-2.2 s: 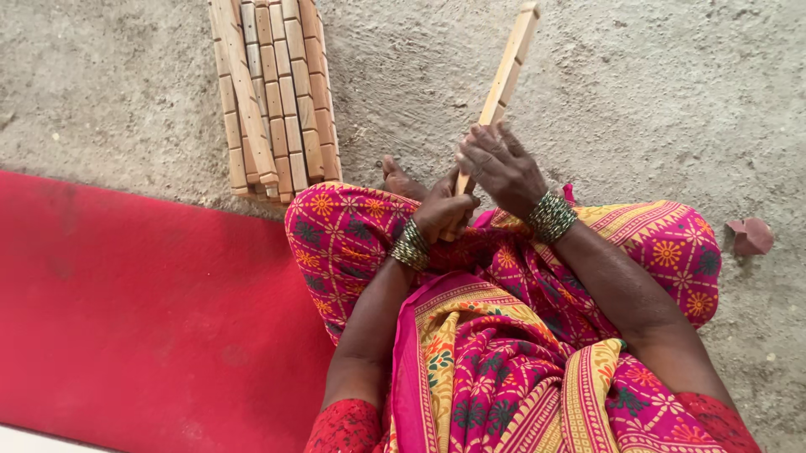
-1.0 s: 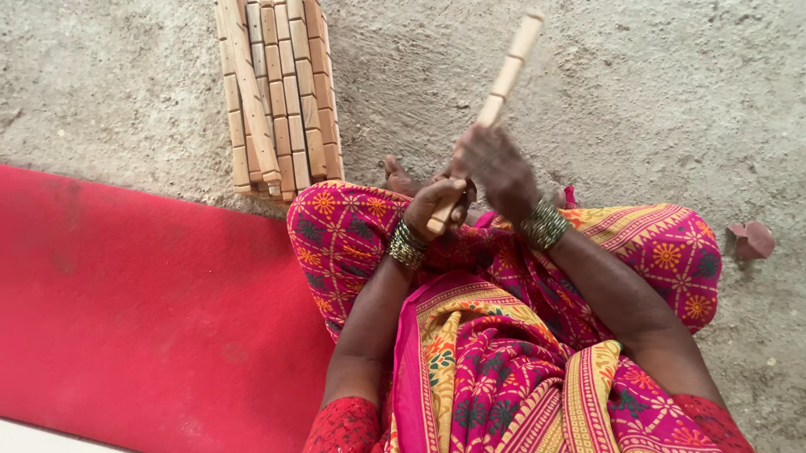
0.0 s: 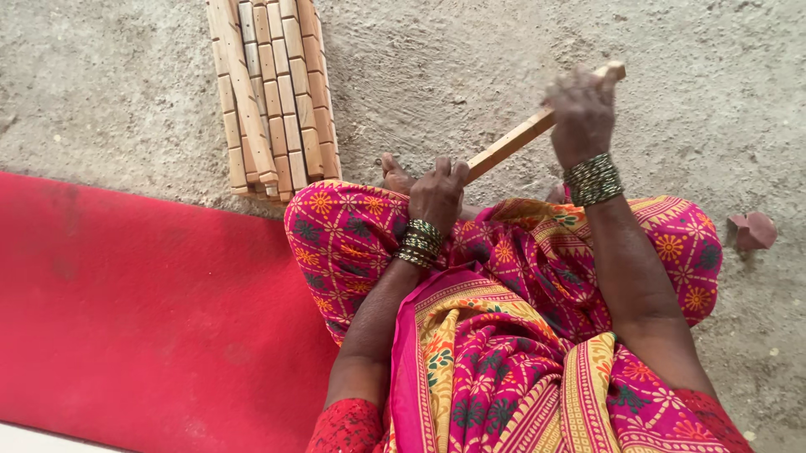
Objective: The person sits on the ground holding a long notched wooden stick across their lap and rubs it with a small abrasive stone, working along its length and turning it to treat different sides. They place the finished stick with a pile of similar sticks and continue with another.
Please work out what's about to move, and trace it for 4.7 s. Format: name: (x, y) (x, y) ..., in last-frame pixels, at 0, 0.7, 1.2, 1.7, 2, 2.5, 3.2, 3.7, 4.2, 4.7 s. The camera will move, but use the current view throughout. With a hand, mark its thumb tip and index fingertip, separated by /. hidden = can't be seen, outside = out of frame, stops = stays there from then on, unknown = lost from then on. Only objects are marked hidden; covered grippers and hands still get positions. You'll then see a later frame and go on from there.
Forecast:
long notched wooden stick: (521, 133) (522, 125) (524, 125) (515, 110) (531, 123) (515, 121) (529, 127) (518, 114) (507, 124) (458, 153)
small reddish abrasive piece: hidden hidden hidden hidden hidden (538, 83) (600, 57) (565, 82) (532, 103) hidden
left hand: (458, 182)/(455, 171) (447, 173)/(446, 165) (462, 187)/(460, 169) (465, 184)/(457, 173) (473, 193)/(470, 166) (475, 194)/(483, 167) (481, 197)/(484, 169) (442, 175)/(446, 153) (437, 167)/(433, 162) (401, 141)/(411, 133)
right hand: (545, 86)/(540, 95) (576, 72)/(574, 76) (576, 63)/(566, 66) (528, 94)/(524, 89) (609, 64)/(597, 50) (517, 99)/(512, 93) (575, 68)/(563, 65) (540, 79)/(533, 82) (509, 108)/(508, 109) (509, 157)/(504, 153)

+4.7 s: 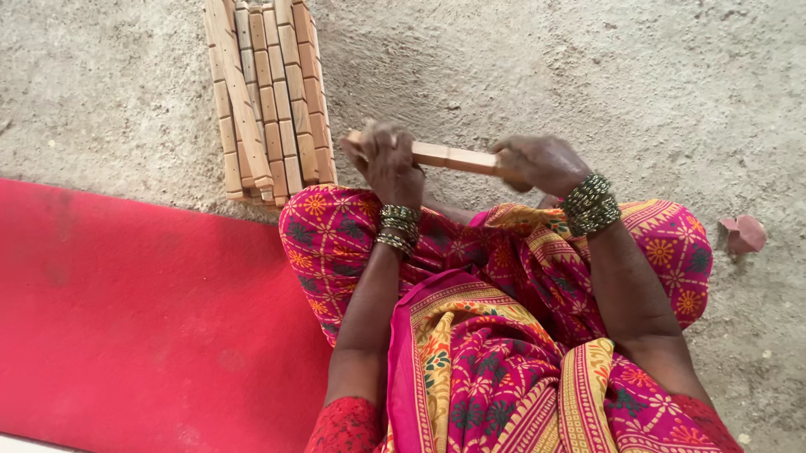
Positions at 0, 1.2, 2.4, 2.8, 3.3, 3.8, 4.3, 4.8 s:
long notched wooden stick: (453, 159) (482, 144) (488, 146) (484, 140) (504, 145) (493, 130) (486, 133) (503, 142)
small reddish abrasive piece: hidden hidden (517, 98) (503, 90) (529, 83) (485, 111) hidden hidden
left hand: (397, 146)/(407, 139) (469, 203)/(472, 177) (471, 205)/(469, 172) (469, 213)/(466, 161) (477, 219)/(482, 165) (481, 179)/(478, 151) (467, 201)/(460, 161) (463, 202)/(463, 186)
right hand: (504, 162)/(499, 158) (474, 157)/(468, 154) (510, 106)/(503, 97) (497, 109)/(485, 103) (527, 97)/(514, 89) (485, 118)/(480, 114) (485, 115)/(488, 115) (514, 104)/(512, 101)

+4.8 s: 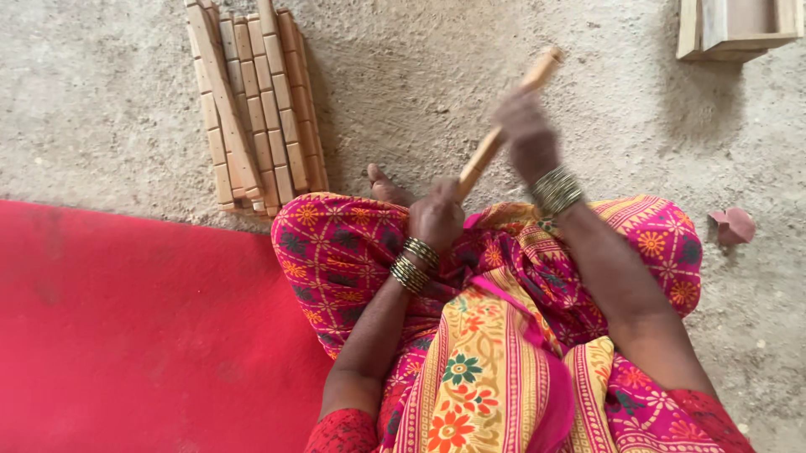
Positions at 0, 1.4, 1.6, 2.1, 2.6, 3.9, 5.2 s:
long notched wooden stick: (494, 142) (462, 139) (492, 151) (466, 145) (461, 138) (528, 175) (396, 150)
small reddish abrasive piece: hidden (464, 145) (515, 110) (469, 130) (452, 143) (592, 95) hidden
left hand: (456, 204)/(456, 188) (465, 201)/(463, 173) (475, 214)/(477, 183) (454, 202)/(462, 179) (449, 200)/(458, 176) (477, 223)/(489, 225) (400, 171)/(417, 173)
right hand: (503, 105)/(501, 102) (466, 152)/(473, 127) (503, 118)/(511, 98) (479, 130)/(471, 131) (465, 143)/(463, 143) (614, 91)/(603, 81) (432, 216)/(422, 192)

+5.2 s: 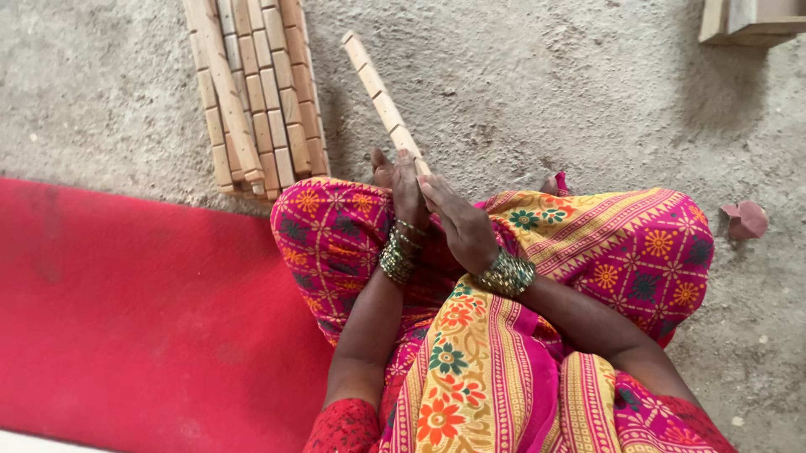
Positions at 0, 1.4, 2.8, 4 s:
long notched wooden stick: (399, 132) (531, 146) (486, 117) (538, 160)
small reddish abrasive piece: hidden (566, 101) (474, 117) (596, 96)
left hand: (403, 154)/(420, 157) (483, 195)/(491, 194) (471, 178)/(472, 172) (484, 199)/(498, 205)
right hand: (435, 203)/(426, 178) (585, 85)/(583, 76) (477, 132)/(470, 115) (628, 85)/(616, 71)

